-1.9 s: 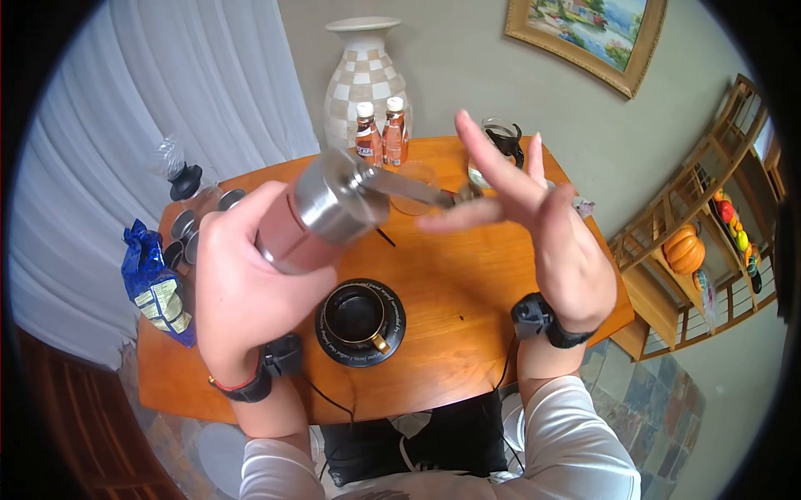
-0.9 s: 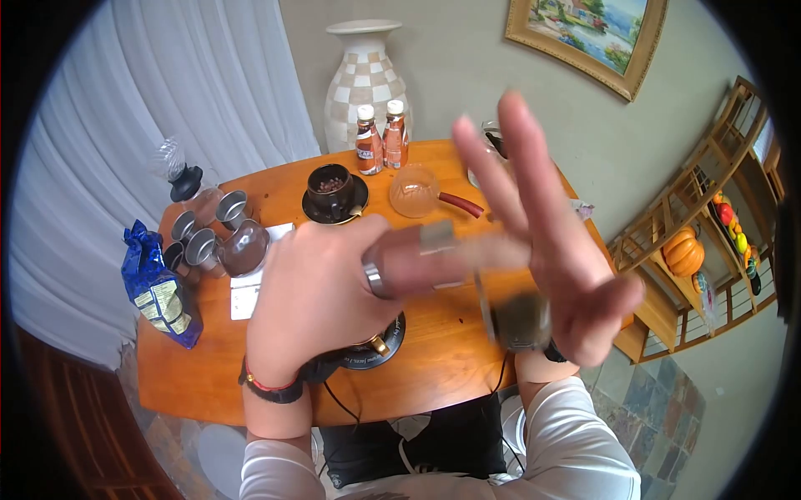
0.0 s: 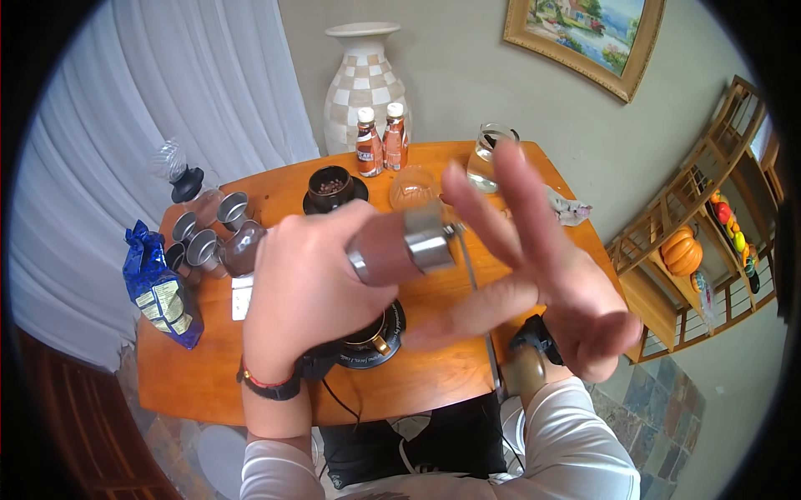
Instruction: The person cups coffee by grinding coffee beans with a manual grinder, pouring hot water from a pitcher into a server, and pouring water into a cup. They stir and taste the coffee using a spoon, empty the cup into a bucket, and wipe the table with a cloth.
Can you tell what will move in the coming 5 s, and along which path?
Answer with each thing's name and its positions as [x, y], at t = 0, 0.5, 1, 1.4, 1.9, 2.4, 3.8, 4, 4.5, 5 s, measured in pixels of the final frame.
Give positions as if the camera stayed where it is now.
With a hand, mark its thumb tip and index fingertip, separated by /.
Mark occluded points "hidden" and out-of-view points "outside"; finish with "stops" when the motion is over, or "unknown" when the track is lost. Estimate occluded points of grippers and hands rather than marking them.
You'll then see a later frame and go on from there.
steel coffee grinder body with brown grip: [400, 246] [416, 266] [399, 229] [373, 304] [478, 358] [496, 396] [327, 377] [304, 388] [237, 433] [211, 453]
metal crank handle with wooden knob: [483, 319] [471, 186] [614, 325] [607, 268] [578, 292] [587, 358] [484, 380] [513, 375] [566, 244] [560, 239]
left hand: [381, 270]/[375, 237] [406, 295]/[406, 250] [432, 270]/[396, 240] [432, 318]/[388, 272] [489, 379]/[489, 346] [499, 419]/[513, 366] [379, 367]/[325, 343] [360, 374]/[309, 355] [286, 434]/[247, 406] [248, 465]/[219, 411]
right hand: [660, 323]/[487, 152] [515, 159]/[497, 89] [500, 379]/[458, 351] [542, 290]/[521, 272] [541, 251]/[522, 256] [527, 365]/[533, 357] [434, 394]/[432, 360] [454, 387]/[454, 358] [549, 217]/[552, 226] [548, 213]/[558, 220]

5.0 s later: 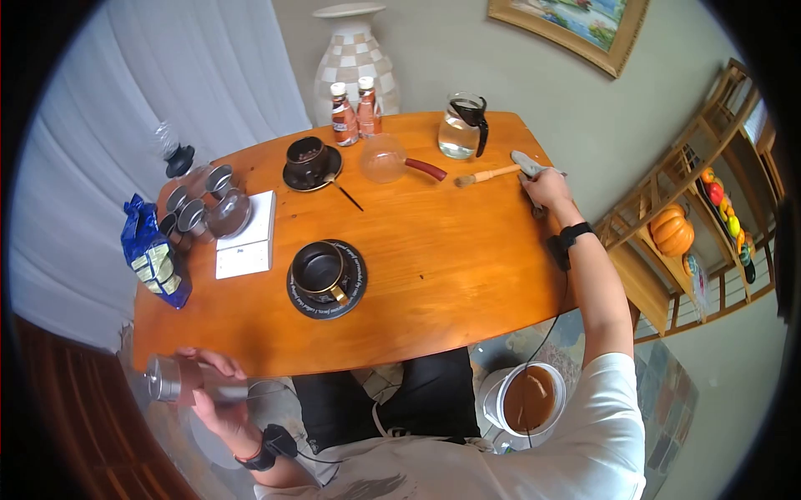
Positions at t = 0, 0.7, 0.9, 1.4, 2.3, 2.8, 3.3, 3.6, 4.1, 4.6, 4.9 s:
steel coffee grinder body with brown grip: [175, 380] [231, 217] [225, 161] [224, 251] [244, 188] [247, 194] [193, 190] [198, 185] [171, 192] [207, 170] [211, 170]
steel grinder catch cup: [228, 389] [249, 360] [259, 348] [295, 303] [307, 199] [306, 222] [309, 180] [324, 165] [394, 99] [388, 134] [384, 136]
left hand: [203, 390]/[188, 345] [315, 243]/[280, 181] [299, 206]/[267, 137] [258, 318]/[225, 203] [264, 153]/[227, 141] [271, 171]/[237, 151] [161, 163]/[159, 149] [167, 152]/[164, 137] [134, 172]/[140, 154] [175, 142]/[185, 134] unknown
right hand: [522, 180]/[534, 187] [336, 264]/[311, 196] [292, 269]/[270, 204] [293, 351]/[262, 330] [275, 201]/[289, 169] [276, 242]/[267, 208] [291, 170]/[298, 143] [289, 177]/[312, 120] [380, 118]/[398, 83] [384, 144]/[395, 120] [381, 146]/[389, 119]

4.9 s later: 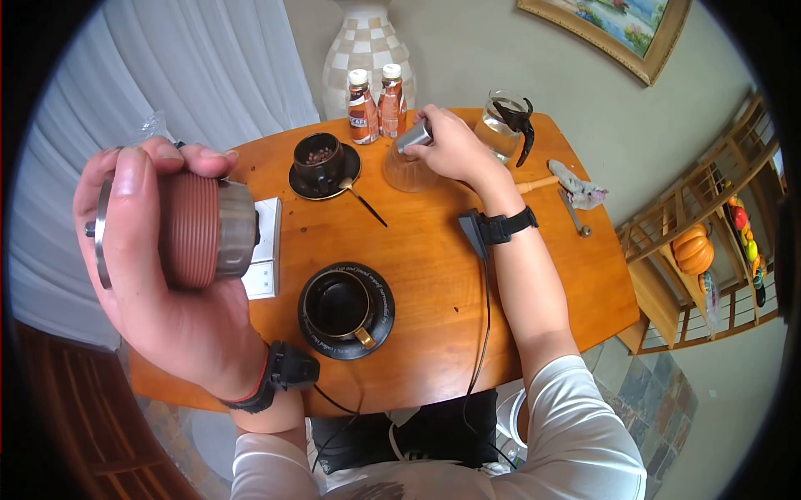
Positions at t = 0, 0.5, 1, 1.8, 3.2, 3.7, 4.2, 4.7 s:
steel coffee grinder body with brown grip: [177, 231] [189, 230] [185, 229] [181, 232] [251, 277] [263, 307] [263, 349] [257, 266]
steel grinder catch cup: [416, 137] [413, 139] [420, 129] [328, 219] [352, 282] [363, 292] [361, 329] [344, 282]
right hand: [412, 150]/[421, 118] [407, 153]/[410, 123] [415, 139]/[420, 112] [341, 252]/[340, 178] [320, 333]/[295, 268] [327, 342]/[295, 268] [319, 358]/[300, 305] [311, 306]/[318, 258]

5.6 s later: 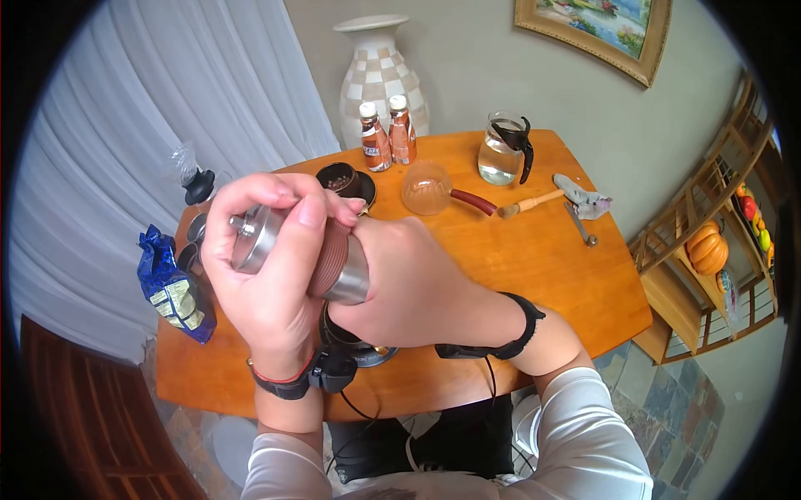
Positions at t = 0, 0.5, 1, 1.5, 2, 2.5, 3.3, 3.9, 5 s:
steel coffee grinder body with brown grip: [294, 252] [304, 256] [300, 276] [406, 227] [566, 210] [571, 196] stops
steel grinder catch cup: [354, 271] [359, 295] [371, 298] [428, 290] [529, 243] [531, 224] [528, 217] [524, 208] [524, 208]
glass water pitcher with black handle: [503, 150] [503, 150] [503, 150] [503, 150] [503, 150] [503, 150] [503, 150] [491, 150] [472, 150]
left hand: [307, 201]/[286, 188] [304, 222]/[294, 185] [324, 247]/[284, 224] [348, 223]/[327, 146] [281, 251]/[285, 222] [253, 249]/[254, 224] [222, 236]/[227, 216] [262, 241]/[263, 212] [300, 254]/[303, 218]
right hand: [338, 291]/[340, 253] [344, 338]/[326, 303] [344, 327]/[321, 278] [384, 328]/[372, 277] [540, 228]/[553, 222] [549, 215]/[564, 196] [528, 125]/[533, 137] [510, 127]/[504, 149] [490, 118]/[498, 138]

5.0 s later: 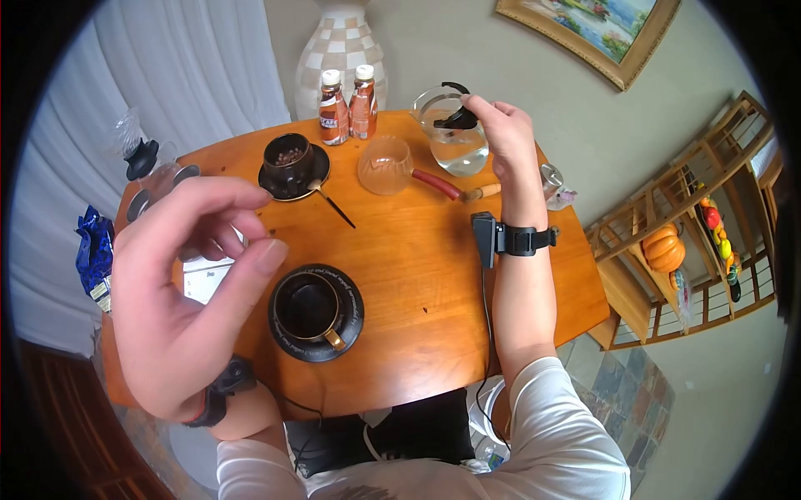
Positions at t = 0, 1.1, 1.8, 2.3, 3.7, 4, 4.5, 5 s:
glass water pitcher with black handle: [453, 130] [438, 144] [449, 136] [465, 137] [459, 151] stops
ribbed glass server with wooden handle: [386, 165] [386, 165] [386, 165] [386, 165] [383, 167] [387, 167] [343, 136] [326, 210]
left hand: [253, 249]/[257, 201] [285, 255]/[284, 207] [322, 356]/[341, 314] outside unknown
right hand: [469, 98]/[474, 120] [432, 120]/[450, 134] [471, 99]/[464, 116] [497, 108]/[489, 119] [412, 169]/[428, 171] [416, 182]/[425, 194] [408, 165]/[414, 167] [420, 221]/[409, 195]

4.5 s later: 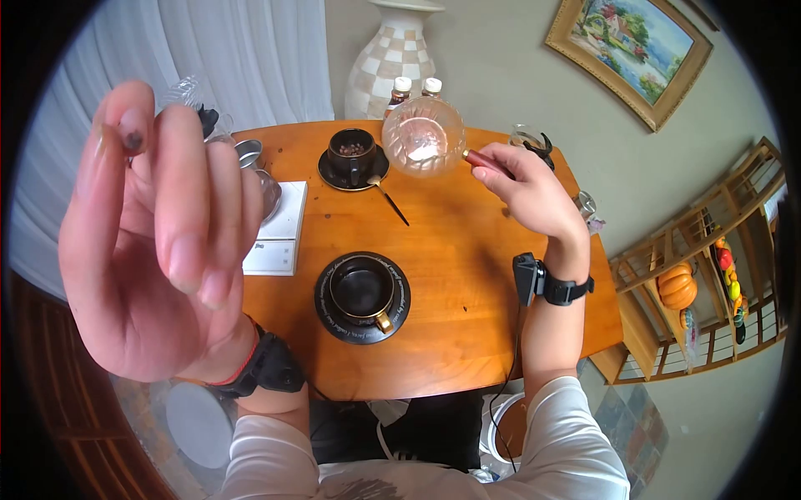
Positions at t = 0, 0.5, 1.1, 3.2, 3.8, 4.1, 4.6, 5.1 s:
ribbed glass server with wooden handle: [423, 137] [431, 192] [428, 197] [353, 266] [354, 278] [357, 274] [382, 202] [471, 181]
left hand: [95, 151]/[130, 154] [144, 131]/[176, 136] [153, 133]/[195, 133] unknown
right hand: [479, 172]/[481, 175] [494, 217]/[487, 194] [480, 218]/[482, 214] [432, 242]/[416, 228] [422, 241]/[400, 231] [425, 241]/[402, 229] [435, 201]/[437, 206] [481, 179]/[498, 204]

